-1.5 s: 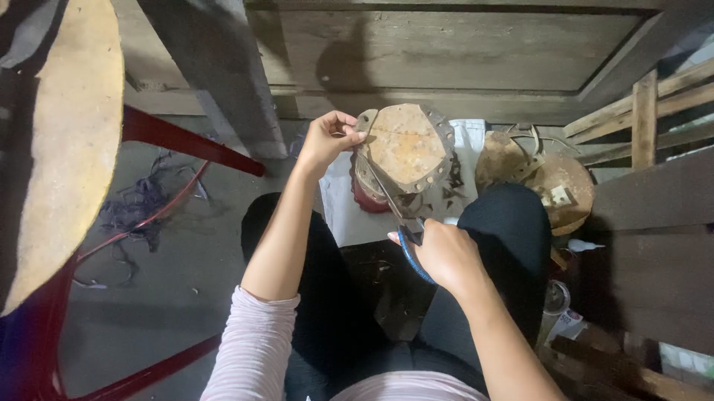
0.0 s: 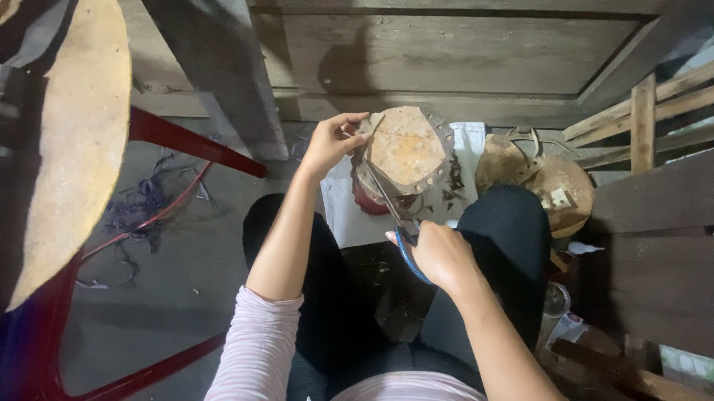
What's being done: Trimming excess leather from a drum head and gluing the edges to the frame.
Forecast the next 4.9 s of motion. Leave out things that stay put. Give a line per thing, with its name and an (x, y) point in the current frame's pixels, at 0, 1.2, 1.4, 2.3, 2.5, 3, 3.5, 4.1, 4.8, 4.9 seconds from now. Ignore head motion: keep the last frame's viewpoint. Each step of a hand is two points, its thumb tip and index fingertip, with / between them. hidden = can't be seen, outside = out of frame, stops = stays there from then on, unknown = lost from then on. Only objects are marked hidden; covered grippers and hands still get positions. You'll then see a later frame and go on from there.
blue-handled scissors: (400, 225) (397, 227) (400, 227) (400, 225) (398, 224) (396, 224) (580, 262) (493, 339) (513, 341) (513, 341)
perforated leather edge piece: (369, 126) (365, 128) (366, 129) (368, 128) (366, 128) (361, 128) (366, 126) (366, 121) (358, 121) (356, 121)
left hand: (369, 139)/(366, 115) (366, 145)/(365, 122) (362, 143)/(363, 121) (365, 144)/(362, 123) (363, 145)/(356, 127) (357, 143)/(348, 131) (365, 141)/(354, 125) (364, 136)/(353, 131) (357, 137)/(345, 123) (356, 136)/(345, 124)
right hand: (395, 233)/(416, 247) (393, 239)/(415, 251) (394, 236)/(421, 249) (402, 240)/(421, 246) (402, 240)/(417, 246) (394, 239)/(412, 246) (552, 259)/(570, 281) (482, 353)/(494, 357) (568, 247)/(567, 256) (574, 243)/(568, 252)

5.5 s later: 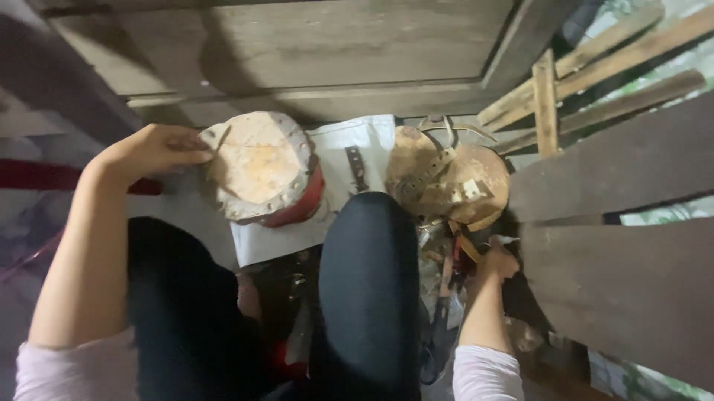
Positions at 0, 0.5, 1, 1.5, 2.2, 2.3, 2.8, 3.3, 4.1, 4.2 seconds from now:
small white glue bottle: (502, 241) (503, 240) (513, 169) (326, 110) (301, 121) (298, 122) (269, 135) (201, 136) (197, 144) (200, 144)
perforated leather edge piece: (212, 138) (209, 138) (217, 139) (223, 143) (205, 151) stops
left hand: (210, 158)/(206, 142) (211, 163)/(206, 148) (211, 157)/(212, 154) (219, 162)/(219, 148) (205, 172)/(204, 158) (203, 170)/(202, 156) (209, 170)/(197, 150) (211, 170)/(200, 153) (200, 159)/(197, 155) (205, 159)/(200, 154)
right hand: (493, 238)/(489, 250) (497, 241)/(503, 244) (506, 171)/(520, 176) (328, 123)/(337, 118) (301, 130)/(309, 129) (297, 131)/(307, 130) (277, 146)/(286, 141) (203, 144)/(213, 136) (202, 152)/(217, 145) (204, 153)/(219, 146)

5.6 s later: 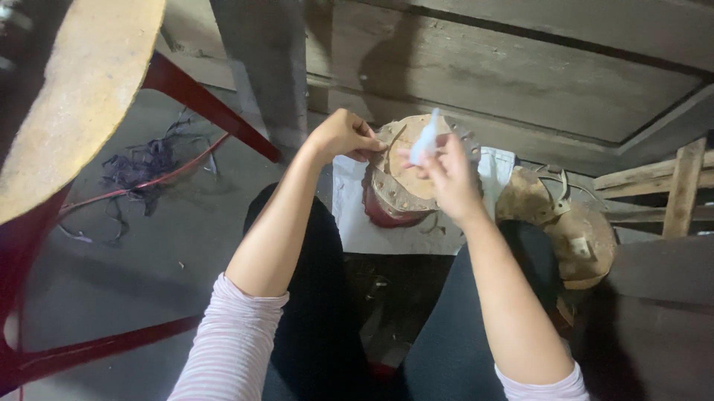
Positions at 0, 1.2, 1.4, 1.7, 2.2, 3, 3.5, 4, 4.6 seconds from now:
small white glue bottle: (425, 143) (454, 128) (437, 142) (420, 161) (410, 167) (395, 166) (398, 164) (409, 165) (436, 140)
right hand: (420, 154)/(424, 144) (451, 139)/(459, 130) (437, 152)/(444, 143) (426, 172)/(426, 159) (418, 171)/(417, 162) (405, 169)/(406, 162) (406, 166)/(407, 155) (420, 169)/(420, 159) (445, 146)/(448, 139)

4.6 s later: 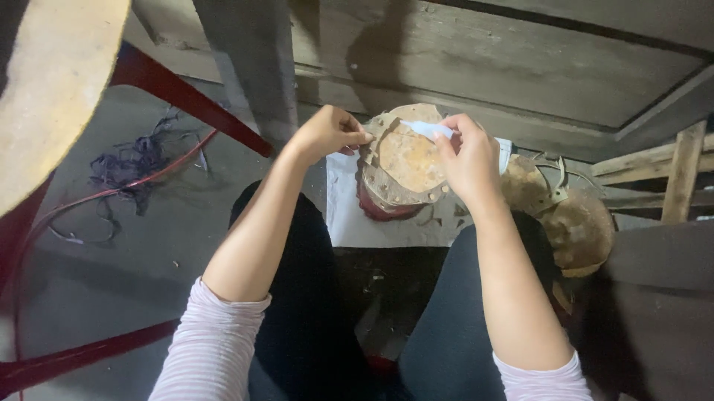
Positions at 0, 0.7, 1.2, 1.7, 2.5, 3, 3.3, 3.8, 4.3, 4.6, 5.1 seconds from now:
small white glue bottle: (430, 130) (409, 117) (414, 116) (418, 119) (495, 82) (689, 284) (618, 325) (595, 329) (614, 333) stops
perforated leather edge piece: (378, 127) (374, 126) (375, 126) (376, 126) (378, 124) (383, 130) (371, 123) (350, 119) (360, 122) stops
left hand: (371, 141)/(363, 138) (370, 139)/(363, 138) (369, 140)/(362, 140) (371, 140)/(362, 139) (371, 141)/(363, 131) (379, 144)/(368, 131) (366, 135)/(356, 126) (346, 132)/(335, 120) (355, 135)/(343, 125) stops
right hand: (439, 137)/(442, 129) (420, 124)/(423, 117) (423, 122)/(427, 115) (428, 128)/(429, 119) (486, 96)/(500, 88) (654, 287)/(669, 286) (589, 320)/(597, 326) (568, 326)/(570, 332) (582, 338)/(584, 343) (547, 287)/(552, 285) (523, 281)/(522, 280)

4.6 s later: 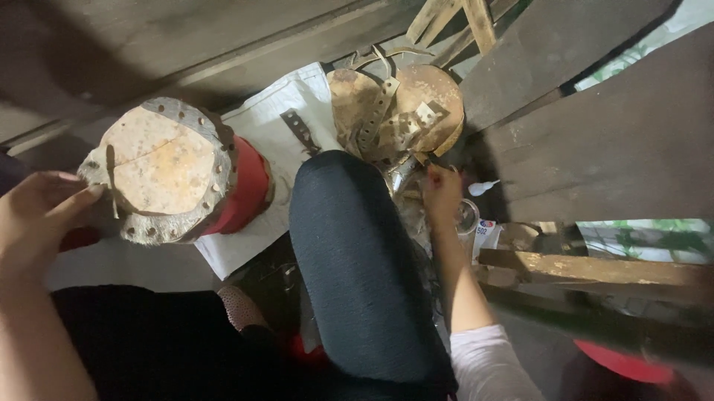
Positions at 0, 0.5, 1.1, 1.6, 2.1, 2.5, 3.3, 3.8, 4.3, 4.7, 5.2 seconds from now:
long thin yellow strip: hidden hidden hidden hidden hidden hidden (321, 174) (197, 135) (181, 106) (173, 100) (164, 107)
perforated leather edge piece: (96, 168) (98, 168) (98, 169) (99, 167) (98, 165) (97, 164) (105, 160) (113, 167) (110, 174) (101, 185) (101, 192)
left hand: (100, 185)/(83, 182) (101, 190)/(87, 184) (102, 194)/(87, 186) (102, 188)/(84, 184) (103, 186)/(85, 181) (101, 181)/(86, 177) (111, 184)/(94, 172) (115, 183)/(97, 175) (114, 186)/(93, 176) (114, 211)/(97, 192) (118, 227)/(107, 207)
right hand: (428, 175)/(432, 170) (410, 182)/(410, 181) (474, 134)/(477, 128) (414, 233)/(415, 229) (458, 246)/(461, 242) (459, 245)/(462, 244) (294, 134)/(293, 122) (123, 170)/(99, 159) (118, 172)/(117, 165) (118, 174)/(126, 171) (107, 180)/(120, 177)

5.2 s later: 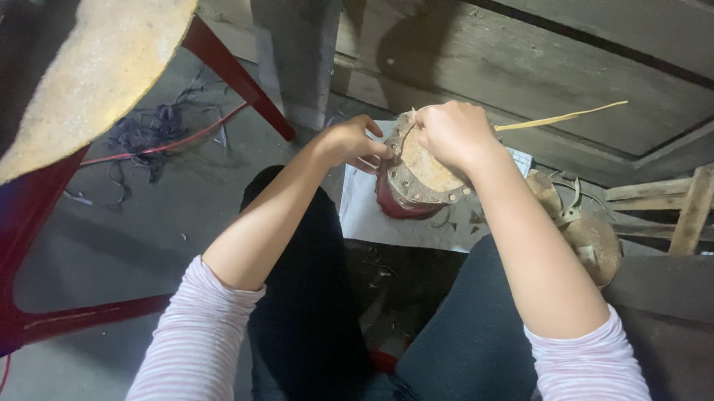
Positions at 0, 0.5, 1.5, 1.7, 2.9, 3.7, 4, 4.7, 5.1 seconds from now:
long thin yellow strip: (515, 126) (514, 123) (522, 140) (523, 148) (576, 207) (581, 213) (583, 214) (564, 220) (557, 217)
left hand: (392, 161)/(381, 140) (394, 158)/(373, 137) (399, 156)/(416, 110) (402, 156)/(419, 112) (400, 158)/(418, 117) (398, 156)/(417, 116) (399, 155)/(417, 116) (402, 158)/(422, 118) (403, 159)/(424, 118)
right hand: (425, 132)/(423, 134) (424, 130)/(419, 128) (433, 132)/(423, 124) (434, 132)/(426, 121) (542, 134)/(548, 110) (533, 138)/(536, 116) (530, 140)/(531, 119) (511, 132)/(522, 121) (497, 134)/(512, 123)

